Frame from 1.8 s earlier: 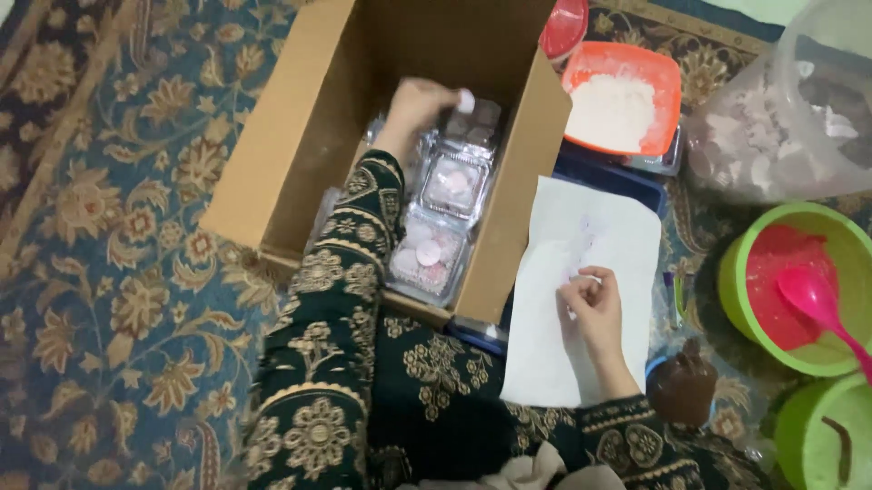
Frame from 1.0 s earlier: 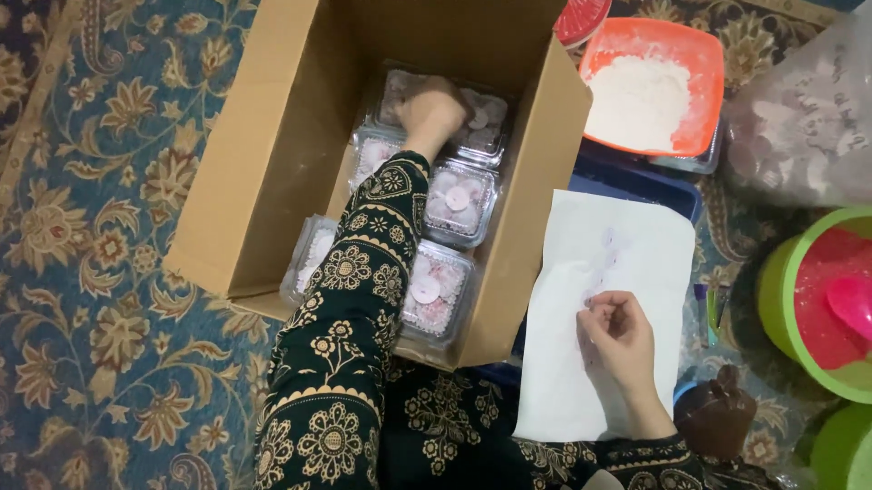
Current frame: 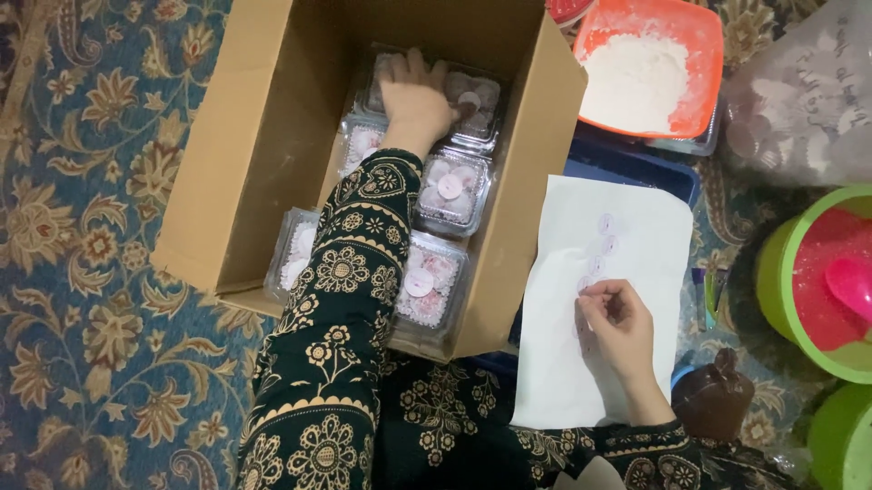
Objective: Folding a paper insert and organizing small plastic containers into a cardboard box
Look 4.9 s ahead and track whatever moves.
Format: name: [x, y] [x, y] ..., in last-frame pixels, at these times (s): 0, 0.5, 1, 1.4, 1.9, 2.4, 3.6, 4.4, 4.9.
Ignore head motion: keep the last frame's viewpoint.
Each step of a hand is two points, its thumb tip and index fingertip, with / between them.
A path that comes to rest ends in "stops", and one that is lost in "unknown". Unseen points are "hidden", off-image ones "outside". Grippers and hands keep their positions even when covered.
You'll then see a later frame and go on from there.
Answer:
white sticker backing sheet: [604, 299] [604, 299] [601, 306] [602, 330] [614, 352] [615, 358] [596, 354] [611, 357] [624, 362]
left hand: [470, 106]/[438, 61] [432, 82]/[423, 90] [613, 207]/[607, 182] [636, 225]/[627, 216] [659, 311]/[648, 264] [670, 332]/[667, 285] [647, 317]/[643, 272] [673, 333]/[669, 295] [683, 360]/[716, 285]
right hand: [585, 300]/[588, 296] [590, 298]/[593, 294] [608, 297]/[614, 289] [649, 292]/[659, 275] [662, 331]/[674, 320] [665, 341]/[665, 339] [647, 324]/[648, 327] [665, 326]/[691, 331] [674, 334]/[703, 352]

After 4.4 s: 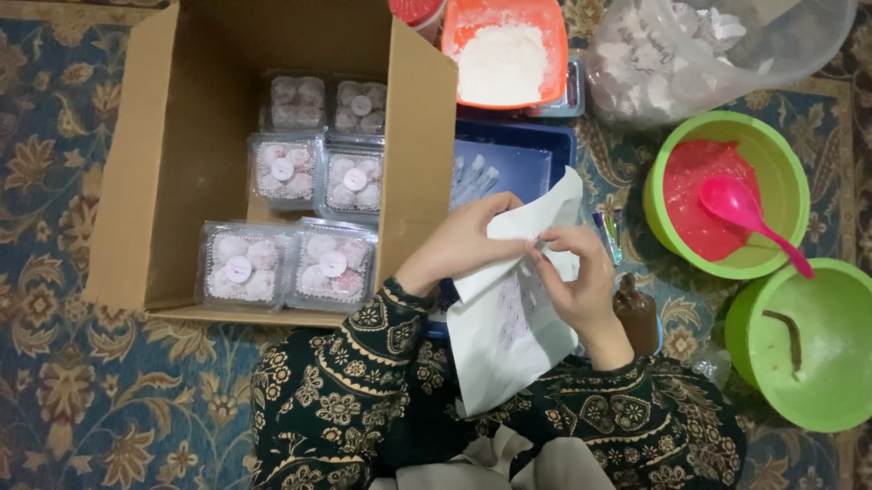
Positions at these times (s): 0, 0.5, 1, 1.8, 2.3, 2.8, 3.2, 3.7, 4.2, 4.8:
white sticker backing sheet: [512, 293] [520, 292] [521, 294] [516, 295] [519, 295] [534, 275] [548, 271] stops
left hand: [529, 249]/[528, 222] [531, 265]/[547, 201] [535, 264]/[545, 194] [539, 257]/[539, 193] [542, 256]/[542, 191] [548, 284]/[560, 206] [539, 273]/[569, 220] stops
right hand: [535, 250]/[549, 247] [537, 252]/[554, 259] [539, 250]/[554, 260] [534, 254]/[544, 258] [537, 252]/[547, 255] [548, 269]/[559, 264] [548, 269]/[557, 267] [553, 266]/[553, 271] stops

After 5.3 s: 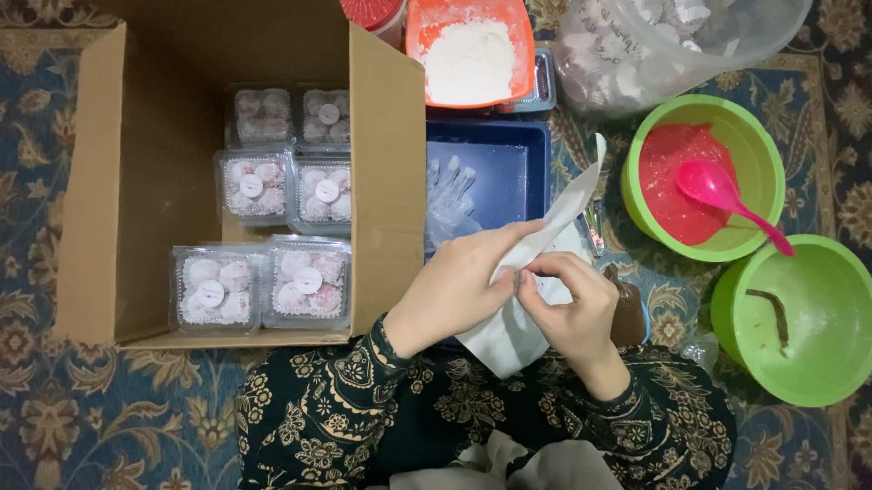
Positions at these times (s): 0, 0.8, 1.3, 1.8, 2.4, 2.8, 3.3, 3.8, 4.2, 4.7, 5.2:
white sticker backing sheet: [526, 269] [526, 271] [513, 271] [489, 247] stops
round white sticker: hidden hidden [524, 257] [512, 239] [518, 243] [437, 177] [249, 105] [266, 106] [262, 108] stops
left hand: [508, 276]/[537, 225] [512, 276]/[532, 231] [499, 271]/[517, 213] [440, 228]/[451, 166] [505, 240]/[499, 240] [424, 185]/[417, 180] [247, 110]/[243, 113] [243, 111]/[246, 112] [244, 113]/[237, 112] [260, 116]/[221, 102] [270, 103]/[228, 108]
right hand: [525, 268]/[526, 274] [529, 264]/[527, 271] [536, 259]/[538, 263] [524, 246]/[524, 253] [535, 240]/[529, 248] [517, 233]/[514, 230] [471, 259]/[476, 239] [466, 260]/[465, 249] stops

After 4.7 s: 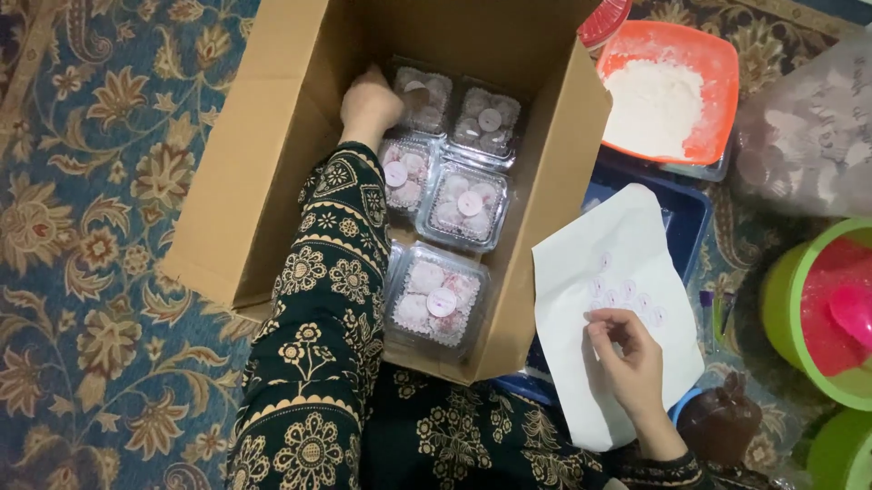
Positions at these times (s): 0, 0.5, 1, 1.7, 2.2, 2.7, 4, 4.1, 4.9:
clear plastic container of sweets: [420, 99] [419, 100] [412, 94] [397, 140] [391, 170] [380, 167] stops
clear plastic container of sweets: [486, 121] [486, 121] [486, 121] [486, 121] [486, 121] [486, 121] [488, 122] [490, 118] [475, 205]
round white sticker: [489, 120] [489, 120] [489, 120] [489, 120] [489, 120] [489, 120] [498, 121] [500, 115] [483, 205]
round white sticker: [416, 91] [415, 89] [413, 82] [394, 132] [384, 167] stops
left hand: [411, 100]/[373, 73] [430, 91]/[378, 82] [413, 73]/[384, 61] [391, 130]/[382, 100] [394, 164]/[350, 119] [397, 113]/[360, 85] [505, 96]/[454, 58] [510, 91]/[473, 68] [483, 179]/[460, 158]

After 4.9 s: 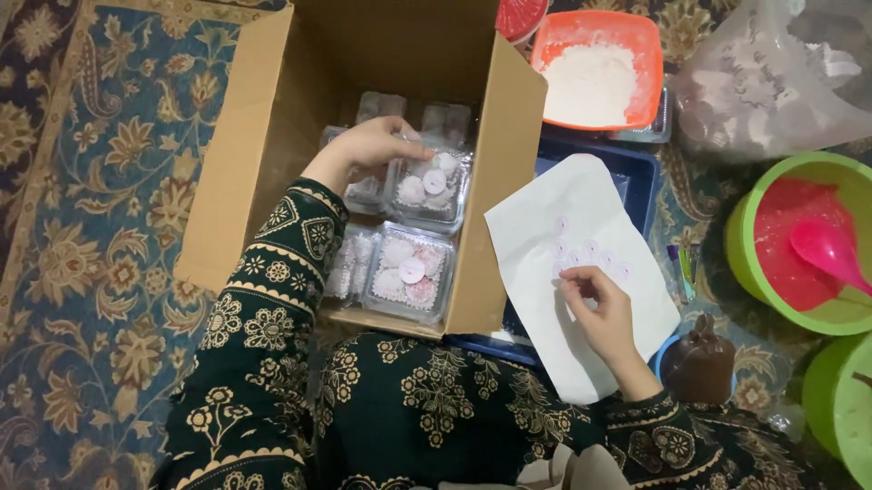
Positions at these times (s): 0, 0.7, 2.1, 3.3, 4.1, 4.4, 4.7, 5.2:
white sticker backing sheet: [579, 275] [579, 275] [578, 276] [579, 287] [595, 290] stops
left hand: [433, 159]/[415, 146] [445, 169]/[428, 142] [551, 210]/[519, 193] [593, 298]/[571, 278] [580, 293]/[592, 251] [584, 294]/[593, 249] stops
right hand: [564, 284]/[562, 274] [565, 281]/[562, 272] [586, 276]/[581, 265] [595, 291]/[602, 278] [590, 290]/[595, 288] stops

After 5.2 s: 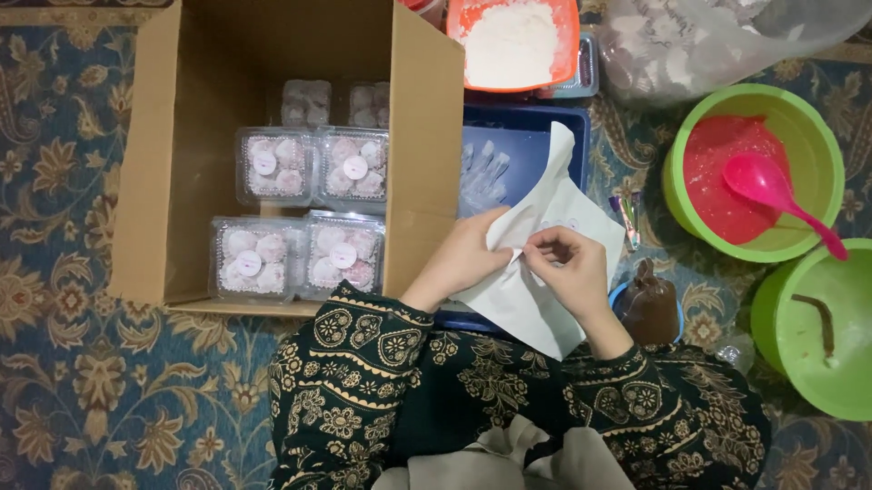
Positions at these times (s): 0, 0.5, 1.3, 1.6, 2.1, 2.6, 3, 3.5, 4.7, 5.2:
white sticker backing sheet: [538, 250] [541, 252] [541, 252] [540, 252] [526, 242] [516, 240] stops
round white sticker: hidden hidden hidden hidden [531, 230] [534, 229] [528, 224] [336, 119] [378, 105] hidden
left hand: [517, 248]/[516, 207] [511, 250]/[518, 208] [514, 250]/[516, 209] [512, 251]/[516, 208] [466, 235]/[473, 163] [521, 237]/[518, 237] [514, 228]/[510, 230] [319, 124]/[319, 128] [359, 98]/[361, 107] [372, 100]/[359, 82]
right hand: [523, 248]/[527, 245] [523, 249]/[529, 245] [525, 248]/[528, 245] [525, 244]/[528, 242] [541, 231]/[540, 237] [551, 237]/[548, 246] [565, 221]/[551, 237] [535, 224]/[525, 238] [515, 234]/[504, 239] [516, 236]/[506, 238]

